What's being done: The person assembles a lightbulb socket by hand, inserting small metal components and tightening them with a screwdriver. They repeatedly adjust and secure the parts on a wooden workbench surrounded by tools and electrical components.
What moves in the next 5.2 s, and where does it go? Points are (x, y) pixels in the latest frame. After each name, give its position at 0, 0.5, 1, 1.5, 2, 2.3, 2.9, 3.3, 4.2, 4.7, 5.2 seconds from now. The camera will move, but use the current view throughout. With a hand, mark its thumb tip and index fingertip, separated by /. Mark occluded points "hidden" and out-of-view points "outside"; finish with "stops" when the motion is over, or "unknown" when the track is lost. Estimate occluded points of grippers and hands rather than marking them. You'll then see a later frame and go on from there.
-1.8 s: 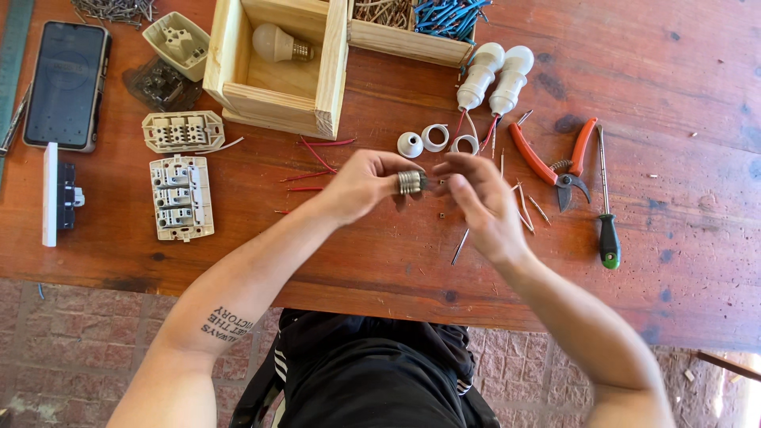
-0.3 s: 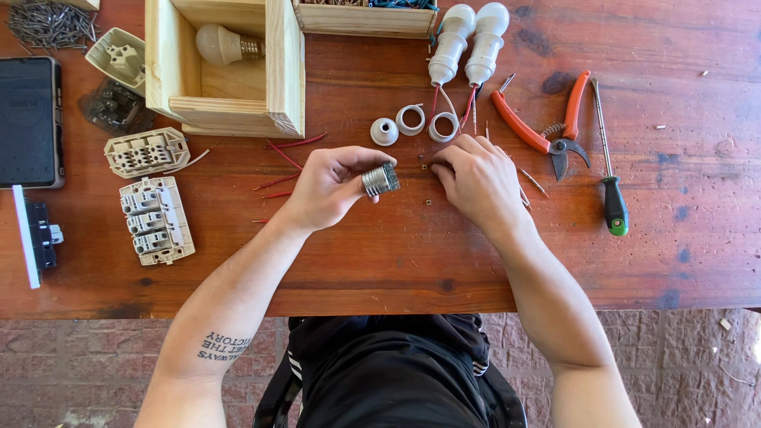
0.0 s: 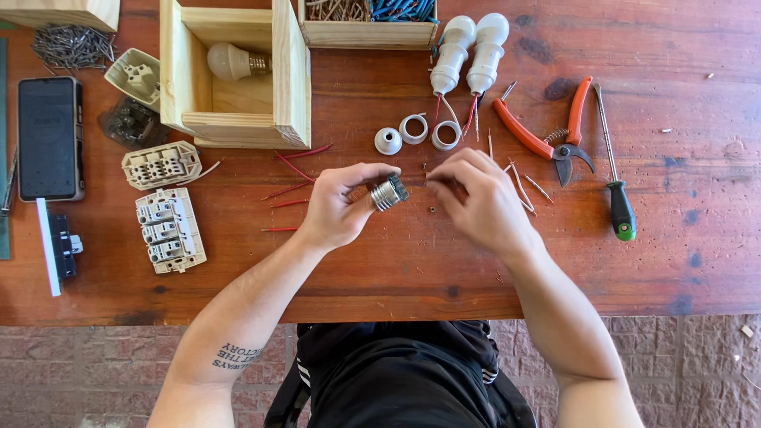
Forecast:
threaded metal socket shell: (383, 196) (387, 202) (383, 204) (380, 204) (374, 203) (372, 214) (376, 222) (378, 221) (383, 223) (389, 224) (387, 196)
dark socket terminal base: (398, 188) (400, 192) (395, 193) (393, 195) (388, 198) (388, 209) (394, 218) (396, 218) (401, 219) (405, 220) (398, 186)
left hand: (391, 192)/(395, 172) (395, 194)/(396, 176) (387, 193)/(390, 174) (389, 196)/(393, 177) (393, 198)/(398, 183) (393, 210)/(398, 196) (400, 220)/(406, 200) (402, 225)/(410, 199) (403, 224)/(414, 200) (406, 223)/(421, 199) (395, 195)/(398, 172)
right hand: (428, 185)/(428, 178) (413, 196)/(416, 192) (401, 203)/(402, 193) (400, 205)/(401, 196) (397, 205)/(393, 197) (396, 222)/(392, 220) (398, 229)/(395, 227) (400, 228)/(397, 224) (401, 231)/(401, 227) (400, 229)/(403, 225) (385, 217)/(406, 186)

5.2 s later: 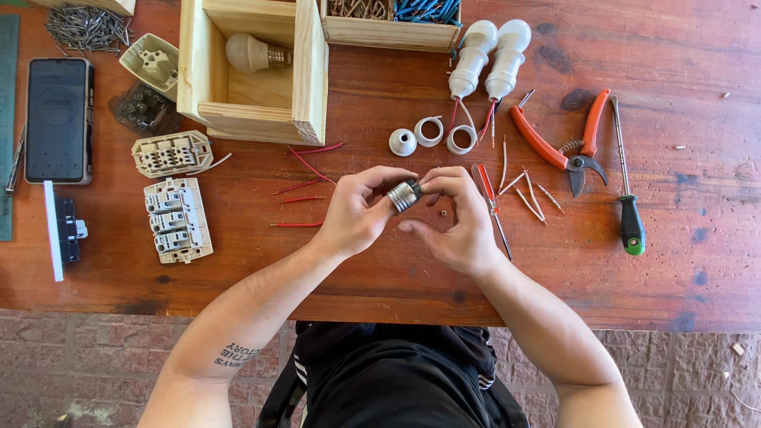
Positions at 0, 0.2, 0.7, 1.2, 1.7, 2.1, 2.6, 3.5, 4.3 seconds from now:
threaded metal socket shell: (402, 197) (404, 195) (403, 194) (404, 203) (405, 199) (443, 223) (410, 208) (401, 228) (404, 191)
dark socket terminal base: (415, 188) (416, 186) hidden hidden hidden (428, 225) hidden hidden (415, 182)
left hand: (410, 196)/(415, 174) (406, 194)/(416, 170) (402, 196)/(410, 182) (402, 201)/(405, 194) (397, 184)/(406, 190) (381, 160)/(394, 182) (387, 164)/(392, 190) (389, 170)/(388, 196) (385, 165)/(416, 182)
right hand: (401, 219)/(424, 188) (401, 213)/(426, 184) (411, 202)/(410, 190) (414, 205)/(405, 201) (417, 199)/(407, 197) (463, 221)/(427, 203) (424, 205)/(402, 203) (411, 223)/(396, 220) (405, 206)/(421, 181)

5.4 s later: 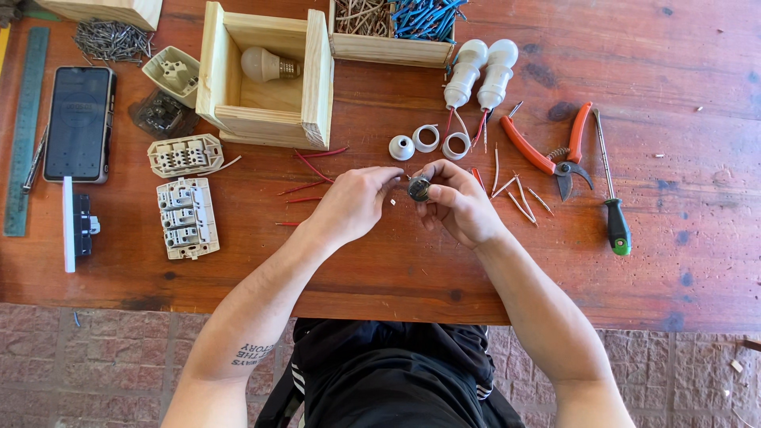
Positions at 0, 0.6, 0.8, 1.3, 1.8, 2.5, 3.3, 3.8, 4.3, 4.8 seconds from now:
threaded metal socket shell: (419, 189) (408, 186) (403, 180) (397, 173) (389, 157) hidden hidden hidden hidden hidden
dark socket terminal base: hidden hidden hidden (405, 186) (409, 184) (416, 175) stops
left hand: (389, 183)/(405, 176) (408, 201)/(414, 170) (402, 197)/(410, 164) (399, 186)/(405, 165) (392, 170)/(396, 144) (389, 190)/(383, 181) (395, 177)/(388, 178) (411, 177)/(411, 176) stops
right hand: (430, 189)/(424, 179) (418, 195)/(414, 178) (425, 182)/(407, 175) (403, 191)/(406, 170) (411, 194)/(418, 175) (418, 183)/(426, 171) (418, 183)/(425, 173) (415, 185)/(421, 175) (419, 182)/(424, 178) (417, 183)/(425, 180)

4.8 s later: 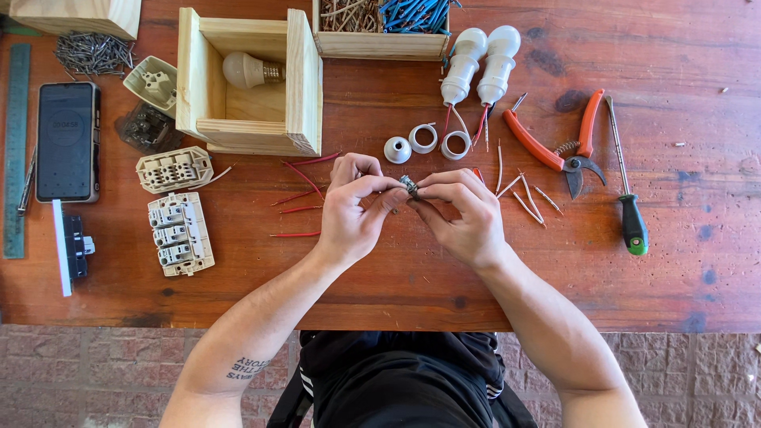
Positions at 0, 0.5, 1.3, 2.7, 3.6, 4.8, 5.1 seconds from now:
threaded metal socket shell: hidden hidden hidden (354, 176) (354, 176) (395, 193) (397, 191)
dark socket terminal base: (409, 187) (409, 188) (405, 195) (412, 210) (412, 208) (417, 201) (412, 200)
left hand: (406, 190)/(402, 189) (404, 191)/(403, 192) (411, 200)/(402, 185) (412, 215)/(410, 200) (407, 208)/(412, 198) (390, 194)/(405, 181) (393, 192)/(401, 188)
right hand: (411, 195)/(419, 192) (410, 196)/(418, 191) (407, 206)/(414, 200) (412, 219)/(415, 203) (411, 213)/(413, 199) (420, 204)/(423, 191) (413, 207)/(418, 194)

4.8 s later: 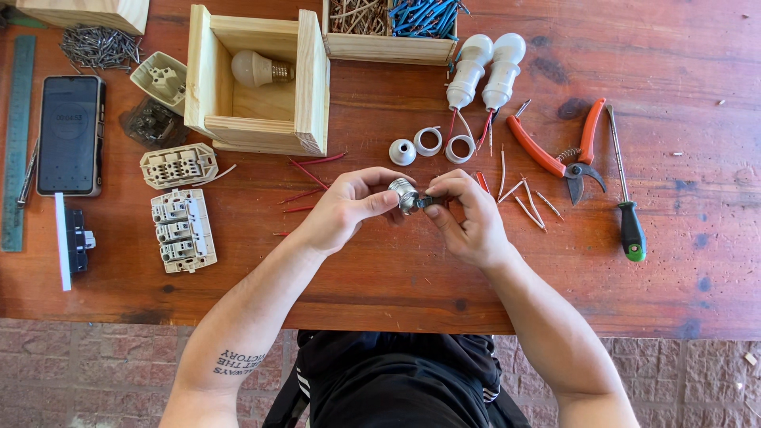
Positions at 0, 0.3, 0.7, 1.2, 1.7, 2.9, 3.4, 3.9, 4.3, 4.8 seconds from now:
threaded metal socket shell: (403, 194) (404, 192) (405, 192) (401, 190) (404, 192) (413, 216) (409, 214) (407, 214) (400, 215) (391, 202)
dark socket terminal base: (424, 202) (419, 201) (418, 203) (417, 204) (412, 204) (426, 229) (416, 231) (413, 228) (411, 225) (405, 218)
left hand: (398, 194)/(413, 181) (401, 193)/(408, 189) (402, 184)/(405, 197) (399, 174)/(401, 195) (403, 176)/(402, 200) (414, 230)/(414, 197) (408, 219)/(409, 176) (406, 215)/(411, 212) (406, 238)/(405, 217) (403, 221)/(397, 224)
right hand: (427, 205)/(430, 192) (420, 207)/(425, 195) (415, 208)/(420, 197) (422, 206)/(420, 199) (417, 206)/(416, 195) (416, 231)/(431, 226) (412, 227)/(426, 217) (406, 227)/(422, 218) (406, 226)/(418, 218) (413, 217)/(412, 210)

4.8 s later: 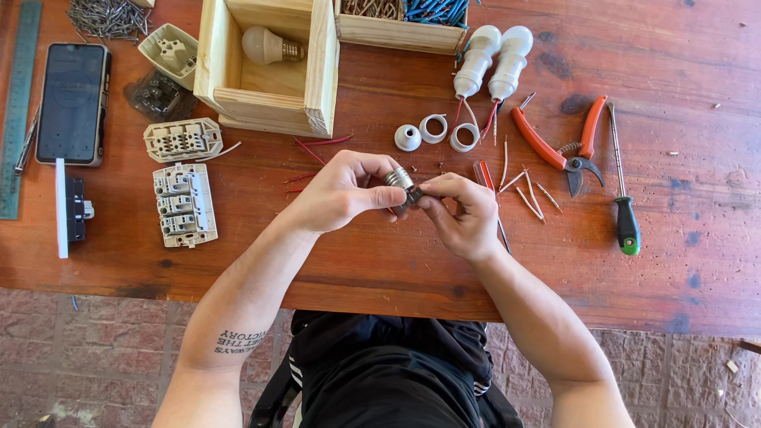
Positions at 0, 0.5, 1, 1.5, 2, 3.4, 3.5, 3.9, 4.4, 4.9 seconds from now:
threaded metal socket shell: (398, 180) (397, 163) (394, 158) (393, 161) (401, 175) (412, 176) (410, 178) (405, 190) (412, 189) (411, 182)
left hand: (409, 198)/(403, 203) (409, 177)/(405, 179) (410, 174)/(407, 184) (395, 168)/(400, 179) (403, 188)/(397, 173) (417, 208)/(414, 176) (415, 203)/(413, 178) (406, 210)/(407, 188) (412, 205)/(417, 197) (409, 182)/(409, 193)
right hand: (418, 197)/(418, 190) (422, 180)/(412, 168) (412, 190)/(412, 170) (410, 198)/(418, 186) (416, 194)/(423, 185) (422, 192)/(429, 179) (418, 192)/(426, 182) (412, 202)/(414, 173) (414, 212)/(416, 182) (413, 202)/(413, 177)

